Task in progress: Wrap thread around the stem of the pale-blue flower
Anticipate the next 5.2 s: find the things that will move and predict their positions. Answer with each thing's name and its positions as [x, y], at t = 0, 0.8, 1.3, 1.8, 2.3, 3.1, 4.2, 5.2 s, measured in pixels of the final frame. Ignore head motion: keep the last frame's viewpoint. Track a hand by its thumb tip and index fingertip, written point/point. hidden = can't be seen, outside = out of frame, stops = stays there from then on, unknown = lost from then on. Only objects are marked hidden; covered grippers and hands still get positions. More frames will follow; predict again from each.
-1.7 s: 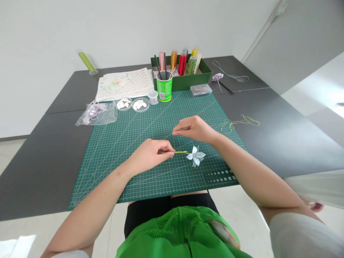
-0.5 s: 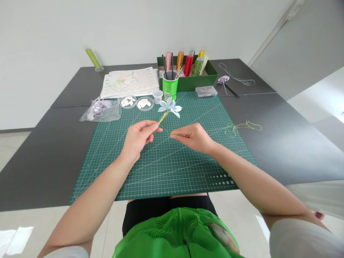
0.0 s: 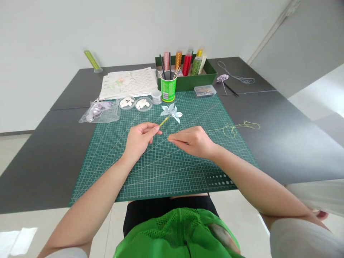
pale-blue flower with green stem: [169, 115] [188, 148] [193, 152] [170, 112] [166, 110] [174, 120] [195, 150] [169, 111]
thin green thread: [238, 128] [237, 129] [238, 129] [237, 130] [233, 127] [234, 126] [226, 129] [221, 130]
left hand: [160, 127]/[160, 129] [170, 147]/[173, 149] [172, 151]/[173, 154] [159, 127]/[159, 130] [158, 125]/[157, 129] [162, 131]/[162, 133] [172, 147]/[173, 147] [161, 126]/[162, 124]
right hand: [172, 140]/[169, 143] [176, 133]/[176, 138] [175, 132]/[176, 134] [171, 133]/[170, 135] [171, 138]/[166, 139] [172, 142]/[170, 146] [176, 129]/[171, 128] [188, 119]/[186, 113]

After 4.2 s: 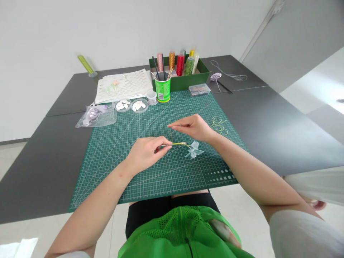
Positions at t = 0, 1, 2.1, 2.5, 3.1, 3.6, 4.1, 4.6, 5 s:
pale-blue flower with green stem: [191, 148] [164, 111] [174, 126] [187, 148] [192, 152] [171, 117] [159, 108] [173, 125] [183, 146]
thin green thread: [220, 126] [216, 127] [216, 133] [214, 133] [212, 133] [211, 133] [210, 133] [213, 133] hidden
left hand: [169, 146]/[170, 147] [157, 126]/[158, 124] [165, 137]/[161, 140] [171, 150]/[169, 154] [172, 154]/[171, 157] [159, 131]/[156, 135] [152, 124]/[150, 128] [159, 135]/[158, 137] [166, 145]/[165, 148]
right hand: [172, 128]/[167, 128] [184, 118]/[181, 113] [175, 134]/[169, 136] [176, 131]/[174, 134] [172, 130]/[173, 132] [169, 130]/[172, 134] [169, 138]/[166, 139] [171, 137]/[169, 138] [173, 133]/[174, 136]

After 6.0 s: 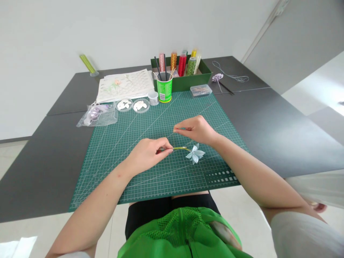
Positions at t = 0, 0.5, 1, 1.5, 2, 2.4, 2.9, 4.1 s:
pale-blue flower with green stem: [192, 152] [175, 117] [152, 101] [151, 100] [164, 86] [178, 68] [176, 68] [171, 60]
thin green thread: hidden [189, 144] [220, 121] [217, 107] [241, 112] [246, 106] [248, 99] [238, 102]
left hand: [171, 150]/[170, 152] [161, 130]/[163, 124] [149, 121]/[150, 117] [147, 120]/[148, 117] [157, 107]/[159, 105] [165, 94]/[168, 91] [161, 94]/[158, 99] [153, 88]/[150, 95]
right hand: [174, 130]/[174, 132] [172, 130]/[177, 135] [211, 102]/[212, 102] [229, 98]/[228, 89] [164, 104]/[150, 98] [168, 87]/[161, 93] [164, 87]/[175, 101] [163, 97]/[159, 102]

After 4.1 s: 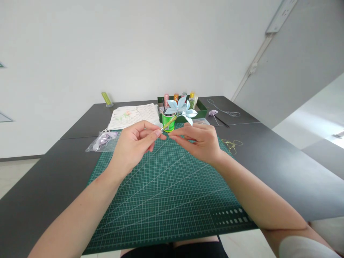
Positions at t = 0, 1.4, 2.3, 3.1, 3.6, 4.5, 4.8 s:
pale-blue flower with green stem: [178, 113] [204, 170] [189, 120] [183, 120] [188, 136] [209, 176] [213, 180]
thin green thread: [230, 145] [180, 152] hidden [169, 142] [174, 147] [211, 164] [208, 167]
left hand: [165, 130]/[161, 133] [175, 164]/[174, 169] [163, 138]/[161, 140] [162, 134]/[159, 138] [165, 145]/[163, 149] [177, 171]/[175, 179] [176, 174]/[174, 183]
right hand: [171, 136]/[168, 139] [183, 140]/[184, 144] [174, 145]/[173, 144] [180, 151]/[181, 155] [190, 152]/[186, 155] [187, 139]/[187, 143] [185, 138]/[184, 142]

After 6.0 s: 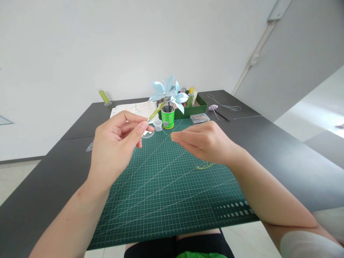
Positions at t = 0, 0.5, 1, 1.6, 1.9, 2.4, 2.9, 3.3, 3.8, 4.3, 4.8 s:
pale-blue flower with green stem: [167, 98] [176, 110] [202, 158] [210, 167] [210, 166] [211, 169] [212, 168] [216, 175] [218, 175] [178, 108] [180, 113]
thin green thread: [205, 166] [167, 138] [211, 167] [208, 159] [183, 152] [183, 154] [185, 156] [212, 162] [211, 163] [207, 167] [168, 146]
left hand: [150, 121]/[147, 125] [156, 129]/[155, 131] [176, 156]/[174, 162] [179, 164]/[178, 170] [180, 166]/[178, 173] [181, 168]/[179, 175] [181, 169]/[180, 176] [181, 171]/[179, 177] [176, 167]/[176, 172] [156, 130]/[155, 125] [157, 132]/[160, 130]
right hand: [176, 140]/[179, 145] [184, 146]/[184, 154] [190, 138]/[193, 148] [185, 136]/[187, 141] [186, 138]/[188, 143] [186, 140]/[187, 144] [187, 143]/[186, 147] [185, 139]/[185, 142] [179, 140]/[180, 142] [175, 149]/[174, 153] [183, 158]/[192, 168]

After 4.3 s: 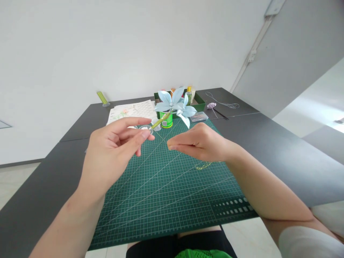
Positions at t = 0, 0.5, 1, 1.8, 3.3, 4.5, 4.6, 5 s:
pale-blue flower with green stem: [173, 108] [176, 113] [190, 137] [204, 161] [181, 116] [208, 160] [210, 164] [215, 167]
thin green thread: [204, 166] [165, 146] [169, 152] [206, 175] [201, 170] [208, 171] [208, 176] [178, 149]
left hand: [151, 130]/[151, 125] [153, 132]/[156, 130] [164, 145]/[167, 146] [174, 165]/[175, 173] [153, 137]/[155, 127] [175, 162]/[178, 166] [177, 165]/[180, 169] [177, 167]/[180, 172]
right hand: [171, 148]/[171, 153] [180, 157]/[189, 167] [187, 168]/[173, 170] [185, 134]/[176, 134] [176, 149]/[172, 150] [188, 141]/[178, 141] [185, 137]/[177, 138] [181, 136]/[174, 136]

